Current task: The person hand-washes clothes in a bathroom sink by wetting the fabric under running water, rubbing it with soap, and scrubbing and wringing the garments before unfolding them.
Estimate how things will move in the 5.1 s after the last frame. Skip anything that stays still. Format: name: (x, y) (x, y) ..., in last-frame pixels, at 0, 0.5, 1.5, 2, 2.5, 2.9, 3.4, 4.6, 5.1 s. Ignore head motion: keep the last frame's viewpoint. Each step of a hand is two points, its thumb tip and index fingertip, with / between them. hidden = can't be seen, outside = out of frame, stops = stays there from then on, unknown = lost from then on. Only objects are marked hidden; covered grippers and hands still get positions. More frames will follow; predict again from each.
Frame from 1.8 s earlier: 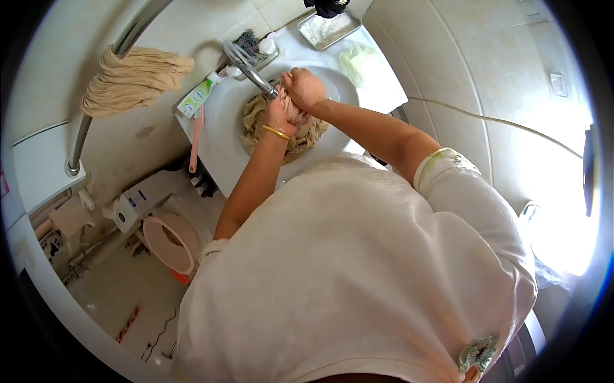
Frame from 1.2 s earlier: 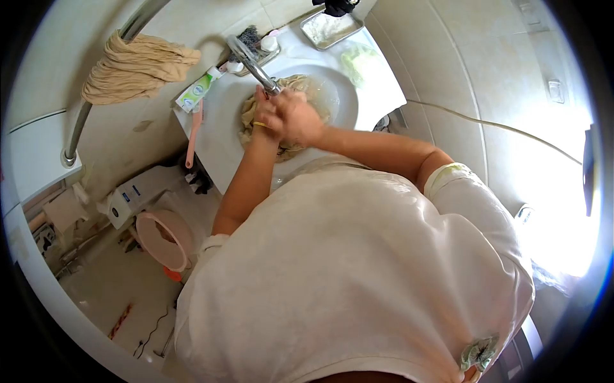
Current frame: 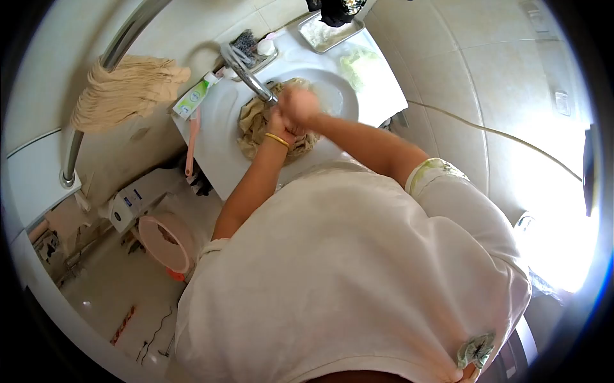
pink garment: (292, 123) (297, 114) (283, 106) (298, 116) (291, 116) (292, 111) (282, 116) (274, 116) (291, 126)
left hand: (281, 101)/(296, 101) (284, 96)/(299, 93) (278, 101)/(291, 101) (278, 107)/(290, 108) (278, 97)/(295, 94) (273, 92)/(295, 87) (263, 92)/(289, 89) (269, 103)/(284, 104) (279, 102)/(294, 99)
right hand: (281, 96)/(288, 91) (294, 90)/(303, 85) (268, 127)/(270, 118) (303, 103)/(311, 94) (286, 87)/(293, 86) (289, 85)/(295, 84) (280, 92)/(286, 92) (268, 125)/(275, 112) (282, 97)/(290, 94)

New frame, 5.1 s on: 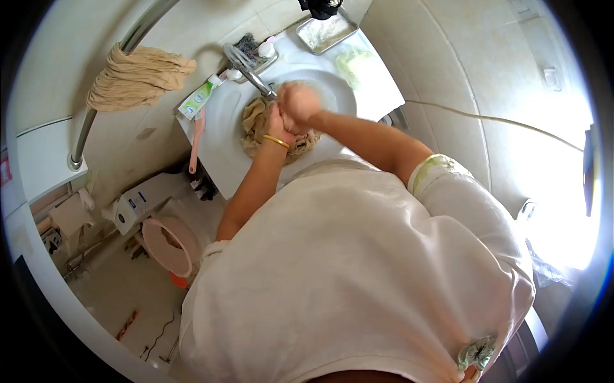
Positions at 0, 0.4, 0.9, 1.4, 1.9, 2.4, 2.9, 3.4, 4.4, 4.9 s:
pink garment: (292, 123) (287, 116) (283, 124) (291, 112) (281, 109) (286, 106) (286, 106) (278, 110) stops
left hand: (279, 100)/(294, 97) (274, 93)/(294, 93) (280, 100)/(289, 100) (266, 93)/(284, 91) (252, 96)/(272, 91) (255, 96)/(274, 88) (259, 93)/(274, 86) (264, 99)/(275, 96) (259, 103)/(271, 100) (268, 101)/(276, 102)
right hand: (282, 95)/(290, 93) (279, 105)/(288, 105) (280, 132)/(278, 111) (271, 84)/(279, 87) (263, 58)/(258, 45) (266, 56)/(256, 41) (284, 84)/(279, 94) (271, 98)/(277, 86) (266, 121)/(274, 107) (269, 114)/(276, 98)

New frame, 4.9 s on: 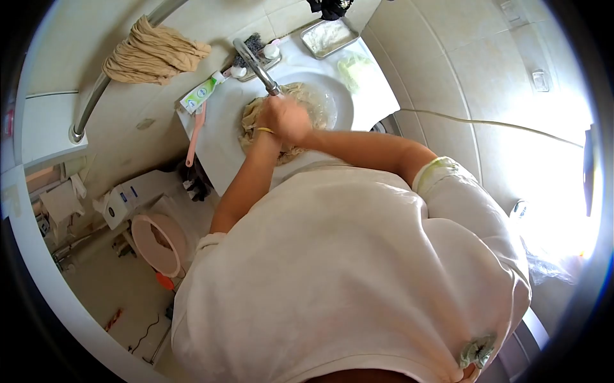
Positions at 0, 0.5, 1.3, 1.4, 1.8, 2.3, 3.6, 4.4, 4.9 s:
pink garment: (276, 107) (286, 114) (279, 111) (290, 110) (290, 109) (280, 108) (281, 109) (283, 109) (273, 116)
left hand: (270, 99)/(278, 101) (271, 101)/(278, 99) (277, 95)/(281, 97) (277, 95)/(283, 96) (275, 93)/(286, 94) (266, 91)/(275, 92) (269, 90)/(284, 91) (264, 94)/(281, 89) (266, 99)/(277, 95)
right hand: (271, 110)/(278, 95) (283, 98)/(288, 93) (279, 101)/(285, 93) (285, 94)/(291, 89) (284, 96)/(290, 93) (280, 95)/(286, 91) (277, 92)/(285, 88) (285, 93)/(287, 88) (268, 119)/(272, 106)

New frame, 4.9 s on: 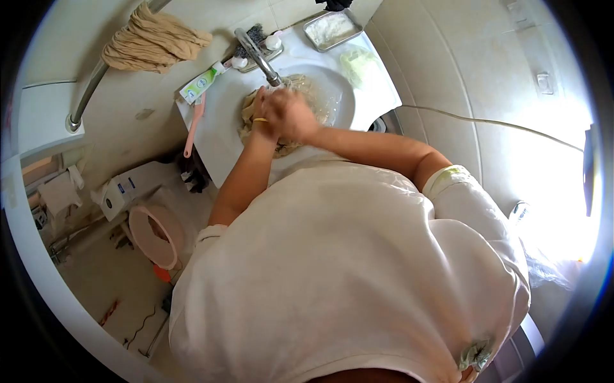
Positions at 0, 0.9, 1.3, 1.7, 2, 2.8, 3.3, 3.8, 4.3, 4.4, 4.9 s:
pink garment: (273, 107) (272, 105) (275, 99) (280, 95) (285, 101) (274, 105) (296, 115) (292, 108) (280, 107) (269, 104) (273, 105)
right hand: (268, 111)/(273, 97) (268, 101)/(274, 98) (274, 93)/(282, 89) (290, 71)/(298, 70) (286, 92)/(287, 88) (270, 103)/(277, 91) (278, 87)/(283, 79) (287, 76)/(293, 75) (297, 82)/(292, 85) (277, 100)/(278, 97) (276, 97)/(281, 92)

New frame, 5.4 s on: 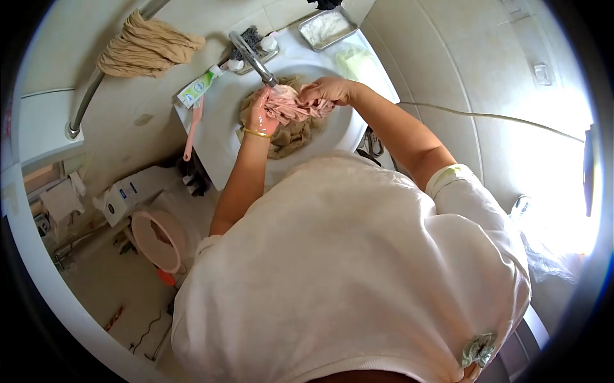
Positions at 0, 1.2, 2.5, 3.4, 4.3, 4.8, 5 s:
pink garment: (292, 105) (275, 97) (271, 102) (297, 117) (283, 100) (293, 98) (278, 107)
left hand: (267, 89)/(272, 86) (269, 82)/(283, 83) (274, 86)/(283, 85) (274, 92)/(285, 92) (232, 98)/(252, 90) (269, 95)/(288, 90) (249, 93)/(263, 85)
right hand: (299, 91)/(298, 93) (272, 92)/(280, 92) (268, 104)/(275, 95) (278, 79)/(284, 72) (313, 68)/(313, 71) (294, 70)/(288, 76) (296, 99)/(294, 93)

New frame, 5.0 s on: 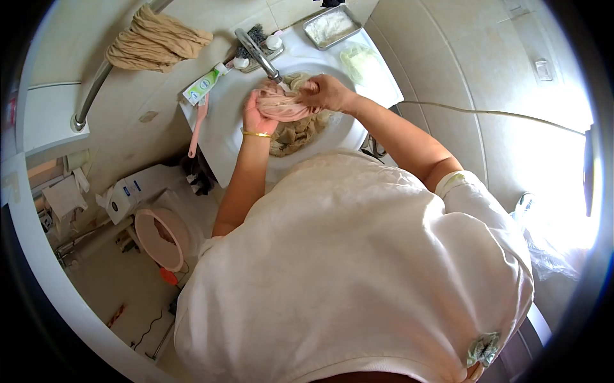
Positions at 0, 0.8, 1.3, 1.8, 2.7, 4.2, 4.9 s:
left hand: (254, 90)/(269, 82) (269, 89)/(279, 89) (267, 83)/(281, 81) (271, 87)/(284, 86) (269, 90)/(288, 86) (289, 99)/(285, 97) (273, 86)/(286, 82)
right hand: (302, 95)/(300, 90) (276, 96)/(282, 90) (273, 100)/(282, 93) (281, 90)/(287, 89) (294, 80)/(291, 86) (272, 106)/(276, 95) (284, 81)/(291, 78)

